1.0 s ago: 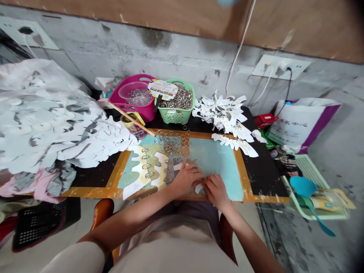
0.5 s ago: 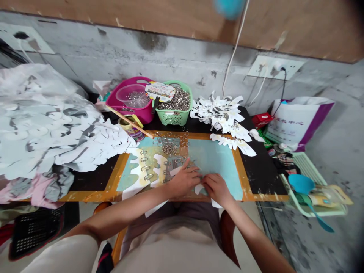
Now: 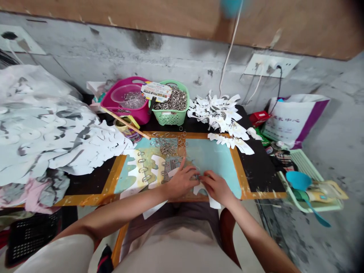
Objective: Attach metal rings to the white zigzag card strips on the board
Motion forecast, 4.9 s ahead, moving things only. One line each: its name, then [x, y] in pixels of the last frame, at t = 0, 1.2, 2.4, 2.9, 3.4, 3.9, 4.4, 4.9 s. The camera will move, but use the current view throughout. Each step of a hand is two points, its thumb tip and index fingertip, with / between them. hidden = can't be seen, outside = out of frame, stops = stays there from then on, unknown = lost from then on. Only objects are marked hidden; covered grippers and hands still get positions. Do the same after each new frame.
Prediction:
left hand: [196, 182]/[198, 183] [196, 182]/[197, 184] [198, 188]/[201, 185] [196, 181]/[204, 179] [194, 184]/[199, 185] [195, 180]/[195, 180] stops
right hand: [205, 182]/[199, 178] [203, 184]/[201, 186] [209, 192]/[201, 185] [205, 189]/[203, 178] [206, 192]/[199, 187] [202, 187]/[196, 177] [202, 186]/[198, 177] [208, 188]/[202, 180]

